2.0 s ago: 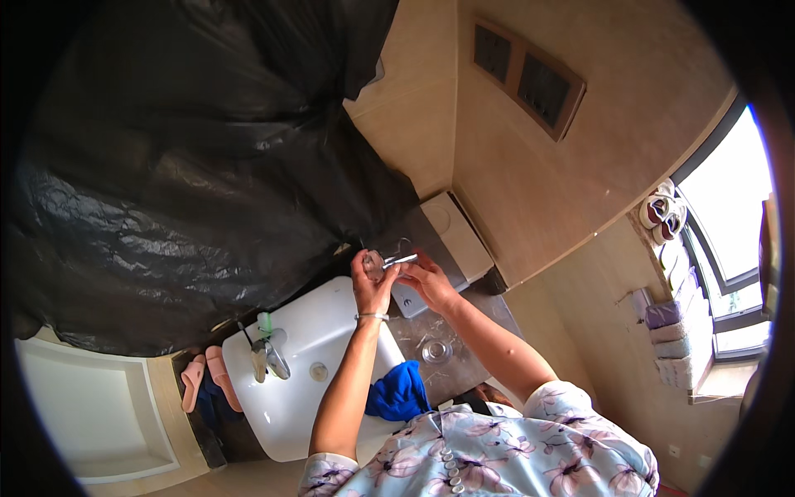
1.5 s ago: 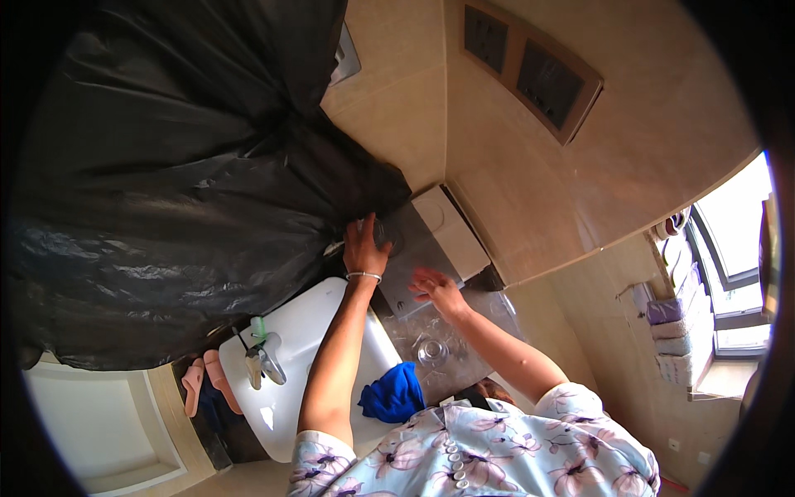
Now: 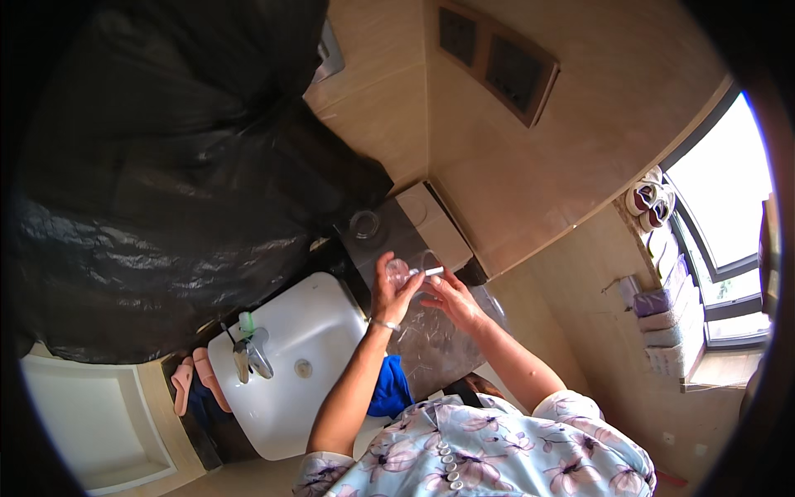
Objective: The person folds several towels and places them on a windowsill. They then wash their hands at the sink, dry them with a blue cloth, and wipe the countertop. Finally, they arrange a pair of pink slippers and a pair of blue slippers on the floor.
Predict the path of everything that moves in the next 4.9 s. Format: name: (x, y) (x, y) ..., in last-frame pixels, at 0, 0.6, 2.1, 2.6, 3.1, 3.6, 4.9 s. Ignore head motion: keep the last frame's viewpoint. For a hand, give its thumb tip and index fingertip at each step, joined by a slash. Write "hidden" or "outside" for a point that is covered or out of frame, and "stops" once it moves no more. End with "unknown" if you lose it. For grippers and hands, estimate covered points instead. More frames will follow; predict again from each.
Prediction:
clear glass cup: (410, 271) (413, 196) (409, 205) stops
blue cloth: (390, 388) (390, 388) (378, 358) (396, 341) (448, 323) (451, 345) (454, 341)
left hand: (420, 277)/(394, 256) (422, 211)/(410, 182) (360, 338)/(357, 330) (392, 325)/(381, 305) (455, 324)/(447, 306) (455, 343)/(450, 322) (460, 345)/(441, 323)
right hand: (434, 282)/(432, 269) (452, 321)/(447, 317) (397, 365)/(406, 357) (403, 344)/(401, 331) (462, 345)/(461, 323) (457, 366)/(457, 342) (461, 349)/(457, 328)

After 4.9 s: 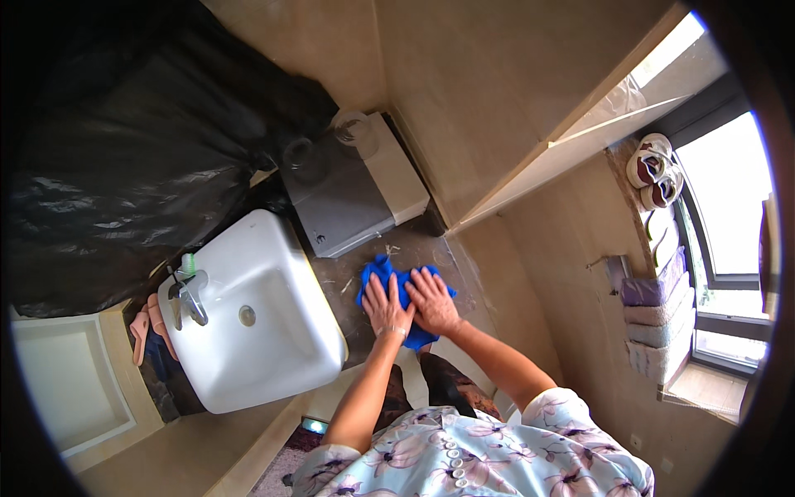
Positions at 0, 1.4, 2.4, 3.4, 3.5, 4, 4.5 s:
blue cloth: (405, 299) (396, 334) (285, 232) (214, 306) (221, 314) (185, 295) (190, 298)
left hand: (415, 305)/(394, 276) (392, 365)/(382, 351) (267, 266)/(255, 253) (201, 336)/(190, 325) (205, 345)/(194, 331) (168, 327)/(153, 316) (154, 324)/(148, 323)
right hand: (413, 310)/(410, 285) (387, 363)/(383, 356) (265, 269)/(259, 243) (199, 340)/(188, 324) (205, 347)/(194, 331) (163, 322)/(157, 310) (172, 331)/(177, 330)

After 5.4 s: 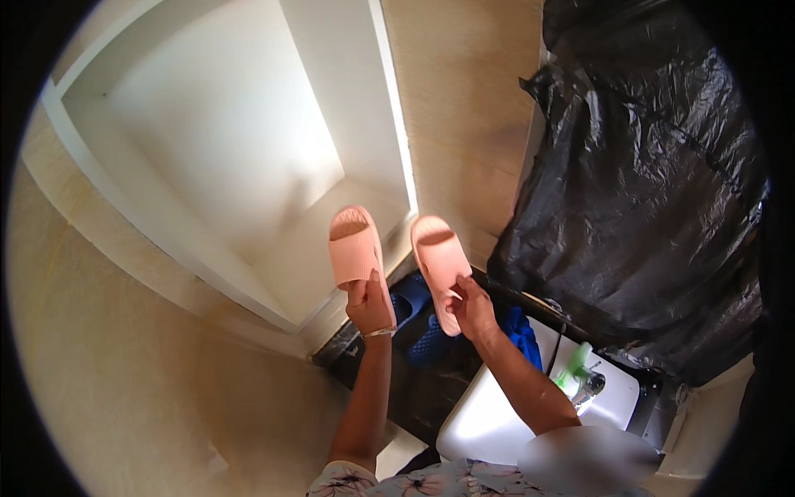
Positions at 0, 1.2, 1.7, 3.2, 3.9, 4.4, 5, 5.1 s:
pink slipper: (359, 263) (309, 187) (303, 190) (342, 223) (348, 234) (345, 228) stops
pink slipper: (443, 270) (344, 162) (331, 157) (358, 188) (365, 202) stops
dark blue slipper: (407, 298) (407, 298) (407, 298) (407, 298) (407, 298) (407, 298) (399, 311) (406, 315)
dark blue slipper: (432, 338) (432, 338) (432, 338) (432, 338) (432, 338) (432, 338) (432, 338) (449, 327)
left hand: (371, 275)/(373, 273) (331, 189)/(332, 185) (329, 186)/(329, 182) (365, 216)/(351, 208) (365, 220)/(360, 219) (359, 224)/(358, 221) (424, 326)/(408, 316) (428, 325)/(414, 318)
right hand: (459, 276)/(451, 280) (356, 167)/(348, 170) (339, 168)/(336, 171) (364, 194)/(363, 201) (363, 195)/(361, 202) (370, 202)/(370, 205) (445, 347)/(447, 344) (442, 336)/(444, 337)

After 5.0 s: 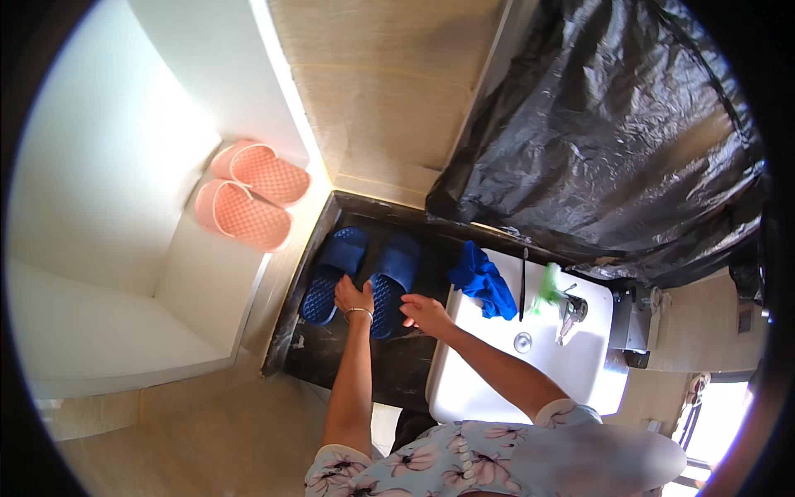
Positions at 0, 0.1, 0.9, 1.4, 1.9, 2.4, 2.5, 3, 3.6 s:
dark blue slipper: (334, 273) (344, 276) (370, 287) (339, 314) (229, 318) (206, 308) (201, 305) (205, 301) (213, 296)
dark blue slipper: (393, 283) (398, 281) (418, 287) (390, 297) (281, 269) (232, 250) (226, 248) (232, 234) (231, 230)
left hand: (368, 283)/(347, 276) (372, 280)/(354, 276) (356, 311)/(351, 300) (336, 347)/(336, 354) (246, 337)/(260, 345) (204, 288)/(205, 276) (200, 281)/(201, 268) (210, 280)/(210, 278) (212, 269)/(199, 281)
right hand: (402, 307)/(402, 301) (394, 294)/(395, 292) (437, 289)/(418, 281) (415, 290)/(391, 289) (300, 256)/(288, 260) (228, 236)/(229, 248) (223, 234)/(225, 246) (217, 241)/(223, 251) (210, 235)/(216, 245)

